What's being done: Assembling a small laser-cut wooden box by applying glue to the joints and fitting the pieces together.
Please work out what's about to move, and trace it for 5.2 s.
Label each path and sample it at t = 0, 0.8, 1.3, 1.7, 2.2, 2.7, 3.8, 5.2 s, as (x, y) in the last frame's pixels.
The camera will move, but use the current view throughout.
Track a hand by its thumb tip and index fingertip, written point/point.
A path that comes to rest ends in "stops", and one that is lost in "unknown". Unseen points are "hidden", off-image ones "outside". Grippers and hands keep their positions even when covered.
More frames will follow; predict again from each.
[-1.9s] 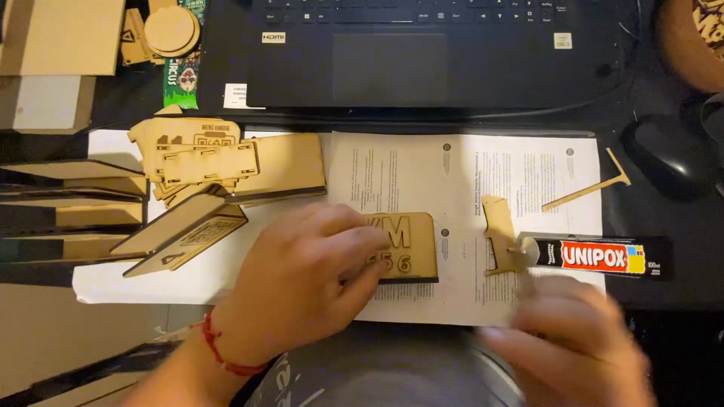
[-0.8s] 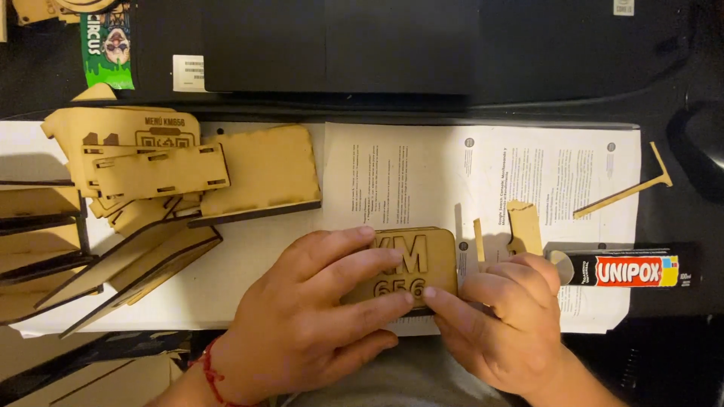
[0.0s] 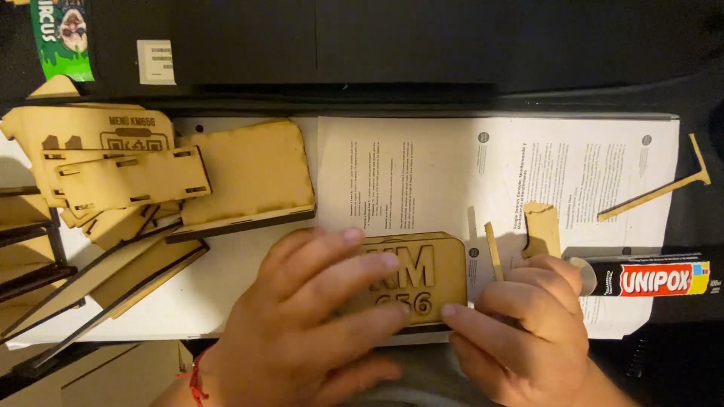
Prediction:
left hand: (400, 374)/(399, 317) (412, 357)/(411, 321) (397, 372)/(390, 330) (415, 364)/(418, 297) (413, 359)/(418, 296) (399, 367)/(410, 302) (405, 374)/(412, 317) (394, 369)/(414, 324)
right hand: (454, 327)/(447, 311) (446, 334)/(436, 313) (455, 335)/(440, 329) (442, 320)/(427, 331) (447, 337)/(429, 330) (450, 329)/(438, 339) (441, 331)/(439, 320) (441, 319)/(438, 320)

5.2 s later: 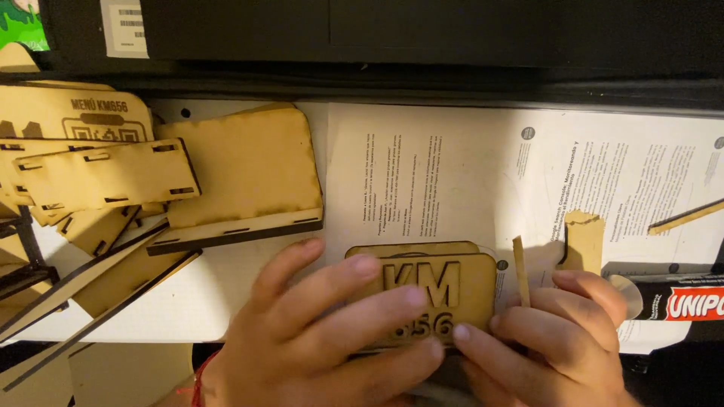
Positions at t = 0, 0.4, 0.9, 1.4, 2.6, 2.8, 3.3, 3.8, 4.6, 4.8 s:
thin straight wooden stick: (521, 276) (533, 278) (525, 278) (527, 293) (525, 291) (526, 285) (529, 285) (527, 285) (523, 277) (521, 276)
left hand: outside/(437, 351) (359, 378)/(386, 358) (381, 356)/(393, 345) outside/(426, 340) outside/(443, 336) (389, 384)/(387, 363) (392, 360)/(384, 347) (397, 363)/(399, 346) (396, 364)/(399, 339) (398, 365)/(398, 340)
right hand: (461, 330)/(458, 332) (457, 347)/(460, 341) (459, 355)/(451, 330) (469, 354)/(457, 354) (476, 347)/(455, 340) (460, 347)/(461, 331) (470, 342)/(457, 333) (471, 336)/(455, 336) (465, 339)/(449, 327) (472, 342)/(449, 328)

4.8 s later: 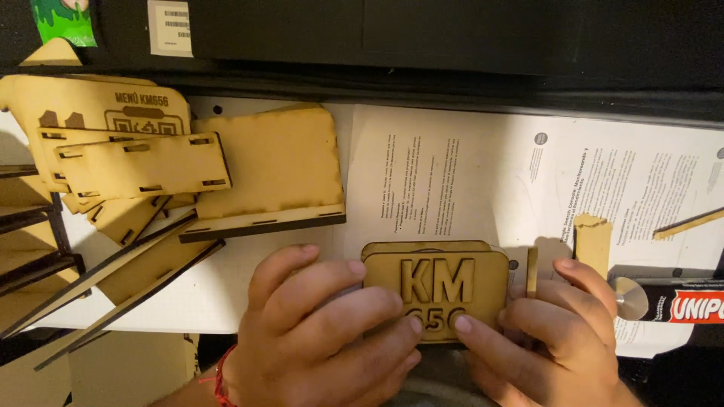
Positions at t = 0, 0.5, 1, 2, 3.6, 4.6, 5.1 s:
assembled wooden KM 656 holder: (436, 293) (437, 292) (444, 337) (445, 314) (452, 338) (452, 362) (476, 321)
thin straight wooden stick: (532, 278) (533, 271) (680, 259) outside hidden (556, 183) (566, 201)
left hand: (418, 356)/(417, 333) (423, 377)/(420, 338) (442, 394)/(430, 281) outside/(506, 347) (419, 378)/(438, 289) (413, 392)/(433, 327) outside/(431, 255)
right hand: (483, 341)/(461, 327) (459, 345)/(465, 321) (530, 373)/(592, 318) (690, 349)/(723, 305) unknown

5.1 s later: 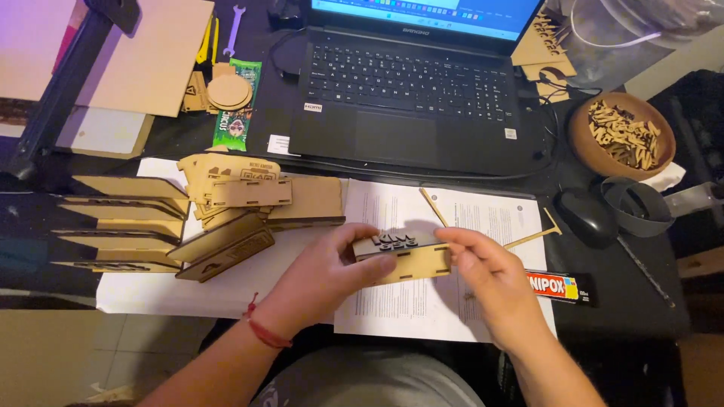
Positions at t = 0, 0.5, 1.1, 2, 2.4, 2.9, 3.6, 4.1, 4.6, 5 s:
assembled wooden KM 656 holder: (403, 256) (411, 262) (401, 270) (414, 315) (426, 308) (432, 311) (447, 324) (465, 333) (503, 325) (670, 278)
left hand: (392, 260)/(381, 233) (379, 281)/(388, 243) (354, 263)/(384, 242) (378, 250)/(390, 253) (406, 280)/(410, 277) (435, 299)/(404, 305) (457, 315)/(437, 312) (481, 325)/(475, 304) (503, 358)/(520, 282) (438, 312)/(450, 262)
right hand: (458, 252)/(438, 236) (456, 257)/(445, 246) (443, 282)/(439, 272) (460, 331)/(460, 315) (462, 338)/(469, 334) (469, 339)/(479, 294) (465, 305)/(476, 265) (495, 329)/(496, 305) (519, 332)/(520, 325) (691, 315)/(707, 310)

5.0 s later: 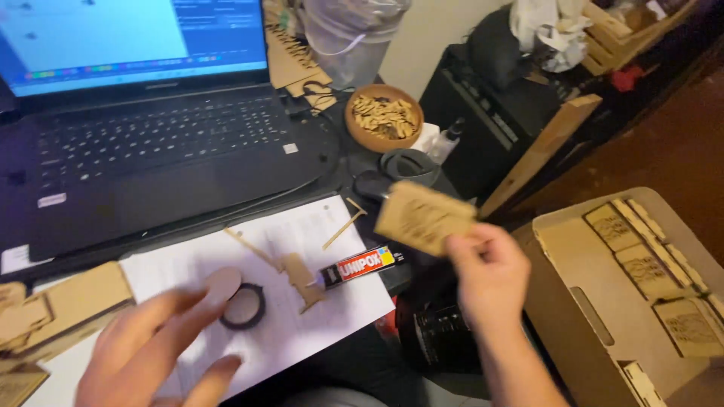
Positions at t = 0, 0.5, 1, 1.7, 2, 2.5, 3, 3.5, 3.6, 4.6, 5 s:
assembled wooden KM 656 holder: (425, 219) (466, 186) (457, 183) stops
round wooden disc: (222, 285) (222, 285) (222, 285) (217, 286) (203, 298) (226, 315) (214, 348) (389, 238) (441, 227) hidden hidden
black tape roll: (241, 306) (241, 306) (241, 306) (241, 306) (239, 308) (238, 315) (227, 346) (391, 243) (441, 231) hidden hidden
assembled wooden holder marked 4: (17, 387) (17, 387) (17, 387) (17, 387) (17, 387) (17, 387) (17, 387) (17, 387) (17, 387) (17, 387) outside
left hand: (232, 356)/(219, 303) (135, 375)/(131, 332) (154, 373)/(153, 364) (198, 311)/(216, 292) (189, 311)/(201, 298) (211, 360)/(205, 337) (236, 375)/(211, 360) (264, 374)/(251, 342) (224, 391)/(217, 377) outside outside
right hand: (452, 239)/(461, 230) (469, 205)/(472, 215) (479, 208)/(485, 208) (337, 300)/(328, 272) (253, 333)/(237, 316) (274, 324)/(279, 302) (249, 355)/(251, 305) (395, 253)/(404, 201) (442, 236)/(446, 205) (256, 268)/(277, 270) (254, 252)/(259, 259)

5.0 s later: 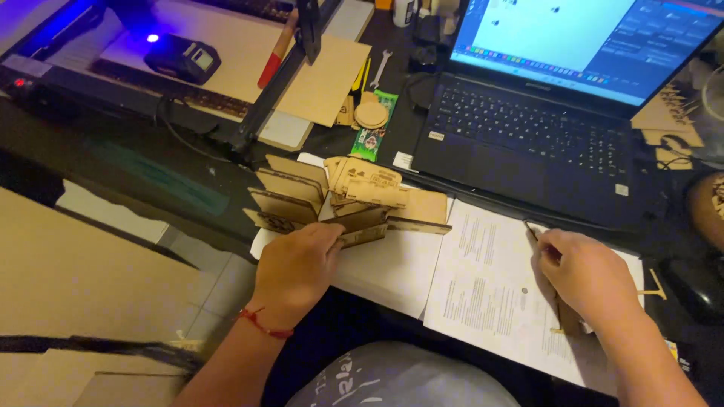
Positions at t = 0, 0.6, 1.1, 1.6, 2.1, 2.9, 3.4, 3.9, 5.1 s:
assembled wooden holder marked 4: (355, 227) (353, 239) (345, 239) stops
wooden KM 656 panel with attached base: (420, 211) (420, 211) (420, 211) (426, 210) (492, 287) (551, 297) (520, 298) (491, 241) (489, 253)
wooden menu panel marked 11: (369, 179) (369, 179) (369, 179) (369, 179) (369, 179) (369, 179) (369, 179) (369, 179) (386, 190)
left hand: (338, 244)/(341, 230) (308, 250)/(335, 237) (310, 241)/(327, 231) (330, 273)/(337, 265) (450, 313)/(442, 238) (530, 338)/(545, 250) (466, 311)/(481, 248) (332, 146)/(371, 148) (381, 209)/(402, 179)
right hand: (551, 256)/(544, 264) (530, 281)/(524, 270) (460, 279)/(455, 269) (457, 225)/(449, 219) (539, 302)/(534, 294) (561, 341)/(566, 299) (527, 339)/(522, 343) (465, 265)/(465, 251) (460, 292)/(461, 266)

